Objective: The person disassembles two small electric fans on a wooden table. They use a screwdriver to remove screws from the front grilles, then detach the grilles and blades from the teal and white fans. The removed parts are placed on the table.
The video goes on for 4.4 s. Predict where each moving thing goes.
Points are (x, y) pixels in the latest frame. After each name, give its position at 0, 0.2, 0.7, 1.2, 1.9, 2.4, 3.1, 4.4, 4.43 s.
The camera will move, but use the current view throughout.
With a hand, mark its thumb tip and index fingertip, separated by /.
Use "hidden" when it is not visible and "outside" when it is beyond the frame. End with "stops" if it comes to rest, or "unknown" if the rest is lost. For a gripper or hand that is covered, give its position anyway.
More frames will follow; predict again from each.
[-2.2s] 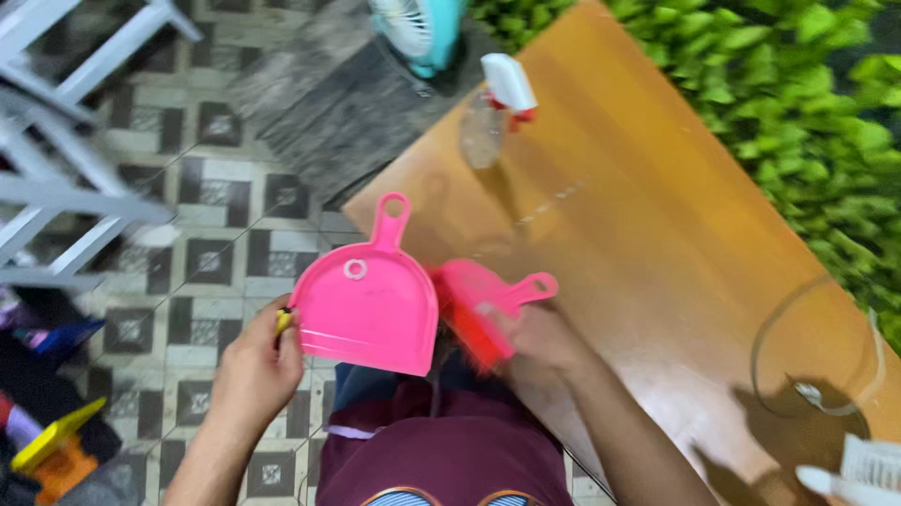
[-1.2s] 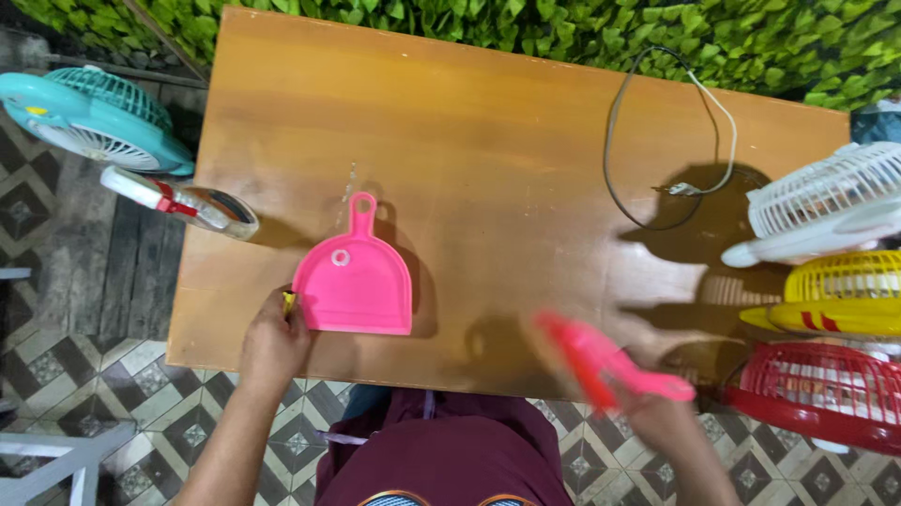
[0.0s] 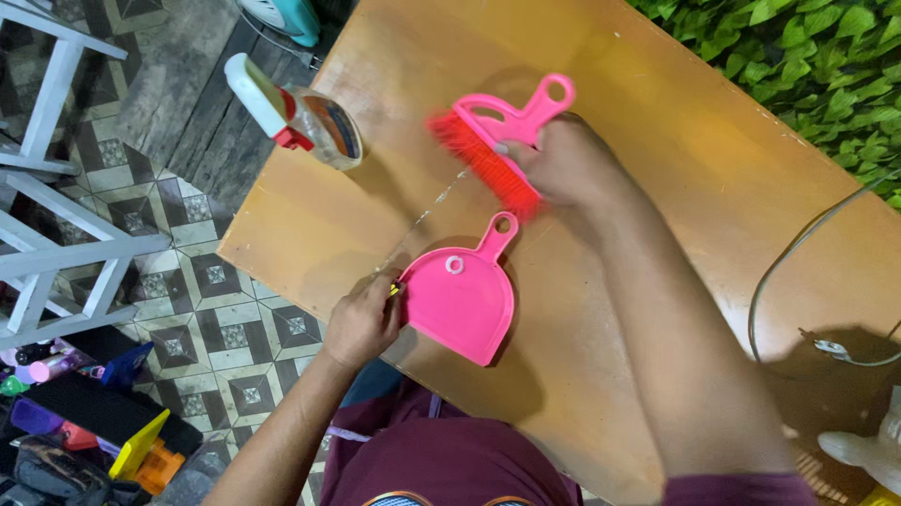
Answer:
pink dustpan: (462, 298) (461, 293) (462, 295) (485, 300) (491, 302) (588, 360) (733, 478) (718, 455) (718, 455)
pink hand brush with red bristles: (500, 141) (672, 30) (756, 138) (668, 348) (686, 282) (757, 500) outside (666, 439) (691, 450)
yellow and black screwdriver: (396, 290) (395, 284) (405, 282) (541, 320) (529, 325) (651, 406) (546, 458) stops
left hand: (399, 295)/(398, 273) (399, 292)/(396, 271) (405, 291)/(392, 273) (497, 330)/(503, 287) (516, 374)/(515, 320) (590, 427)/(604, 381) (658, 452)/(686, 421) (624, 427)/(624, 400) (636, 433)/(635, 404)
right hand: (527, 136)/(535, 126) (649, 50)/(650, 40) (733, 157)/(745, 168) (689, 365)/(699, 368) (718, 311)/(728, 306) outside outside outside outside

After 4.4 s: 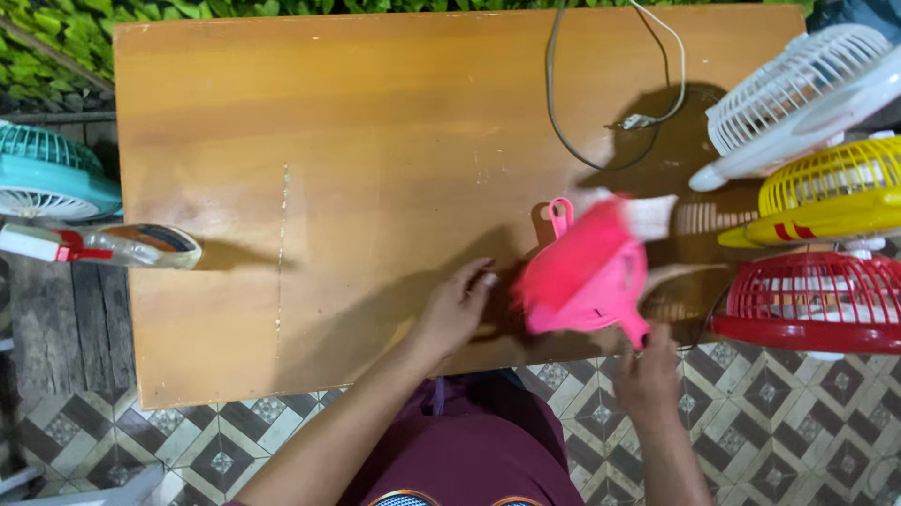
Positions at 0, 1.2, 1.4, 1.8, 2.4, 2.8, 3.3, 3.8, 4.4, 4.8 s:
pink dustpan: (560, 253) (350, 291) (306, 297) (263, 301) (267, 302) (263, 302) (266, 287) stops
pink hand brush with red bristles: (591, 274) (624, 222) (633, 227) stops
yellow and black screwdriver: (280, 309) (280, 309) (280, 309) (231, 313) (545, 258) (598, 267) (612, 250) stops
white animal-shaped fan: (800, 110) (800, 110) (800, 110) (800, 110) (800, 110) (800, 110) (800, 110) (764, 103) (651, 100) (464, 229)
left hand: (491, 281)/(488, 263) (311, 315)/(302, 303) (266, 321)/(258, 303) (238, 329)/(225, 317) (225, 327)/(217, 322) (215, 333)/(204, 329) (368, 326)/(357, 312) (442, 299)/(425, 269) (432, 251)/(416, 227) (381, 243)/(396, 228)
right hand: (624, 334)/(640, 326) (574, 279)/(590, 264) (551, 290)/(567, 271) (294, 310)/(322, 297) (562, 257)/(584, 258) (600, 269)/(629, 271) (662, 233)/(667, 241) (823, 37)/(838, 78) (733, 67)/(774, 42) (535, 227)/(544, 181)

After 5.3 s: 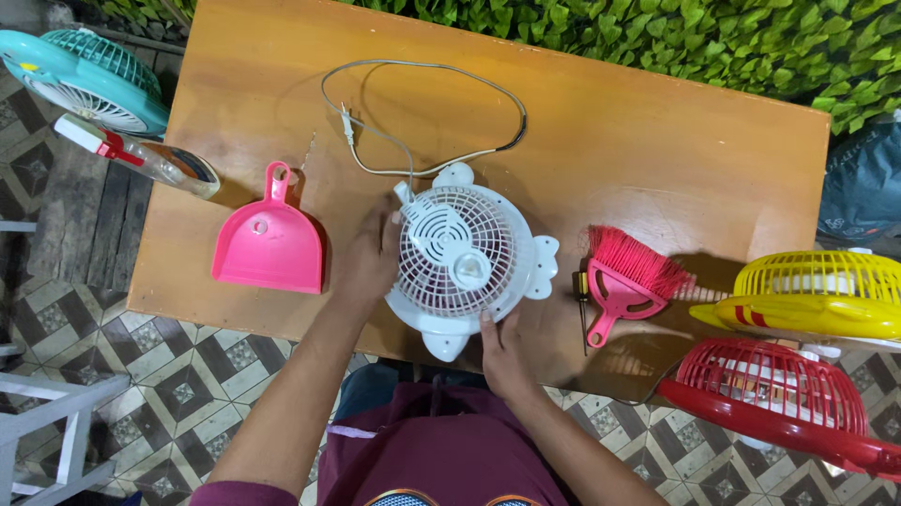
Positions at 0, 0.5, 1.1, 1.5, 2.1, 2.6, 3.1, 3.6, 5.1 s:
white animal-shaped fan: (459, 257) (445, 258) (448, 273) (460, 284) (466, 253) stops
round pink fan grille: hidden hidden (459, 310) (467, 300) (469, 254) stops
small white round cap: hidden hidden (469, 319) (469, 305) (472, 254) (469, 260) stops
left hand: (389, 217)/(384, 203) (396, 341)/(372, 289) (388, 317)/(371, 281) (374, 272)/(382, 287) (416, 276)/(370, 243) (442, 297)/(399, 243) stops
right hand: (487, 314)/(500, 290) (551, 283)/(568, 253) (515, 245)/(529, 210) (493, 198)/(508, 170) (450, 266)/(472, 241) (457, 276)/(471, 246) (459, 281)/(473, 241) (456, 278)/(479, 241) (453, 281)/(481, 239)

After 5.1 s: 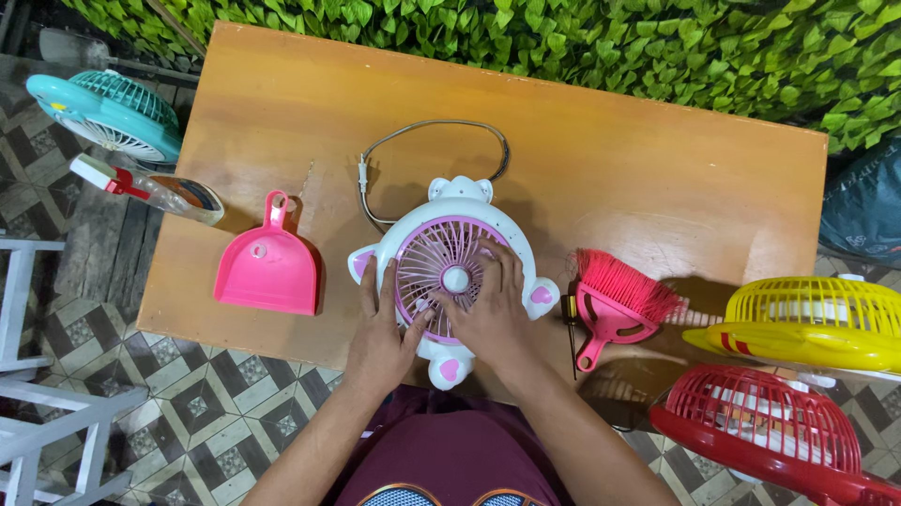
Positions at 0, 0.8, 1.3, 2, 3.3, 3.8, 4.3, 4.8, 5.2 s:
yellow and black screwdriver: (570, 319) (570, 319) (570, 319) (570, 319) (576, 309) (626, 272) (507, 206) (457, 216) (458, 215)
white animal-shaped fan: (455, 274) (456, 270) (455, 236) (457, 230) (457, 230) (454, 231) (449, 231) stops
round pink fan grille: (455, 278) (456, 272) (455, 239) stops
small white round cap: (455, 280) (456, 273) (455, 239) (427, 281) (275, 258) stops
left hand: (428, 315)/(386, 261) (432, 306)/(388, 255) (432, 275)/(387, 225) (432, 303)/(408, 259) (442, 269)/(404, 222) (470, 275)/(438, 221) (464, 280)/(435, 221) stops
right hand: (442, 299)/(468, 257) (441, 285)/(465, 256) (439, 255)/(464, 219) (431, 299)/(433, 262) (576, 321)/(592, 326) (603, 282)/(601, 285) (496, 216)/(495, 213) (454, 233)/(470, 224) (459, 236)/(466, 222)

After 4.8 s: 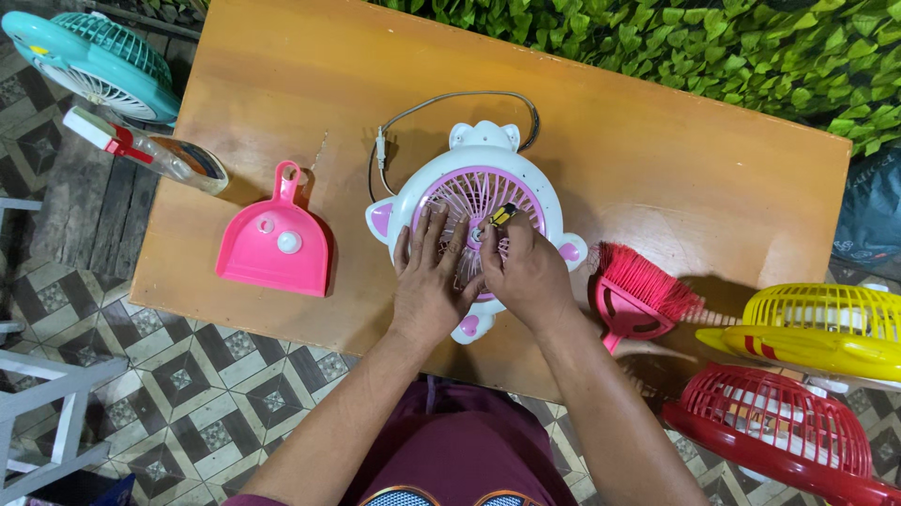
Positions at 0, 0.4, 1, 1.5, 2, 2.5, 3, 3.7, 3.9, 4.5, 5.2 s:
yellow and black screwdriver: (498, 218) (500, 217) (483, 227) (517, 210) (495, 211) (503, 210) (506, 216) (389, 265) (398, 273) (221, 270) (230, 270)
small translucent grille retainer: (477, 235) (477, 235) hidden hidden hidden hidden hidden (482, 229) (445, 257) (244, 257) (249, 253)
left hand: (485, 280)/(463, 218) (483, 279)/(460, 216) (490, 237)/(472, 225) (526, 240)/(514, 199) (522, 218)/(482, 191) (527, 208)/(486, 211) (523, 203)/(494, 205) (414, 255)/(401, 244) (425, 263)/(427, 259) (245, 250)/(250, 255) (244, 252)/(246, 257)
right hand: (486, 233)/(505, 225) (490, 236)/(500, 222) (488, 243)/(483, 230) (485, 233)/(496, 208) (486, 238)/(481, 223) (487, 244)/(483, 218) (489, 240)/(486, 214) (477, 244)/(478, 222) (446, 272)/(448, 240) (476, 277)/(484, 246) (506, 259)/(512, 237)

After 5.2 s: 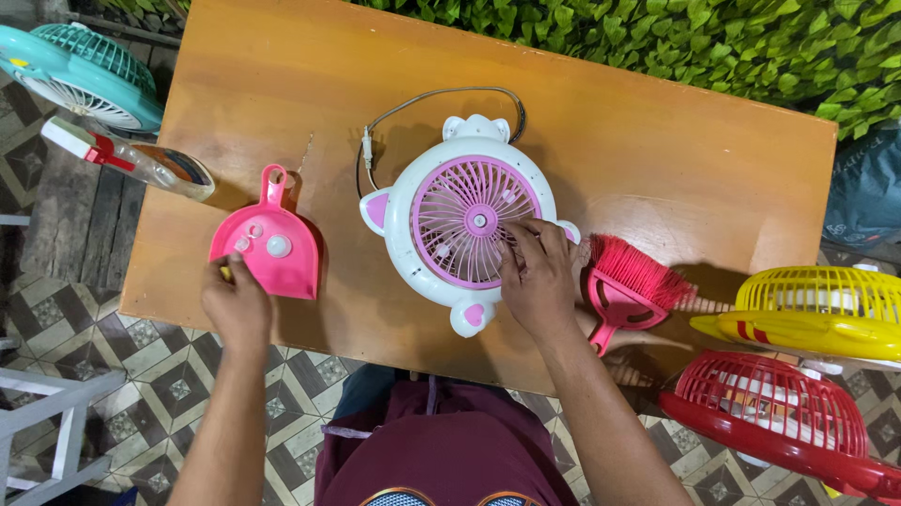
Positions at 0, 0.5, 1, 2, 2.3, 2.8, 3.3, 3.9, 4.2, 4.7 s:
yellow and black screwdriver: (225, 273) (413, 276) (405, 249) (402, 262) (402, 268) (402, 265) (402, 262) (410, 237) (358, 328) (322, 312)
round pink fan grille: (477, 221) (480, 220) (477, 205) (477, 213) (477, 213) (487, 223) (479, 225) (524, 205) (651, 182) (593, 175)
left hand: (239, 255)/(241, 260) (435, 266)/(412, 234) (424, 236)/(407, 206) (423, 258)/(402, 218) (427, 265)/(405, 221) (443, 278)/(410, 223) (433, 258)/(422, 225) (441, 233)/(445, 221) (464, 331)/(456, 274) (429, 326)/(427, 275)
right hand: (501, 250)/(506, 227) (471, 240)/(481, 215) (472, 238)/(484, 202) (507, 315)/(523, 281) (507, 314)/(524, 285) (504, 293)/(542, 243) (478, 289)/(517, 223) (576, 239)/(584, 217) (668, 216)/(667, 208) (599, 212)/(622, 220)

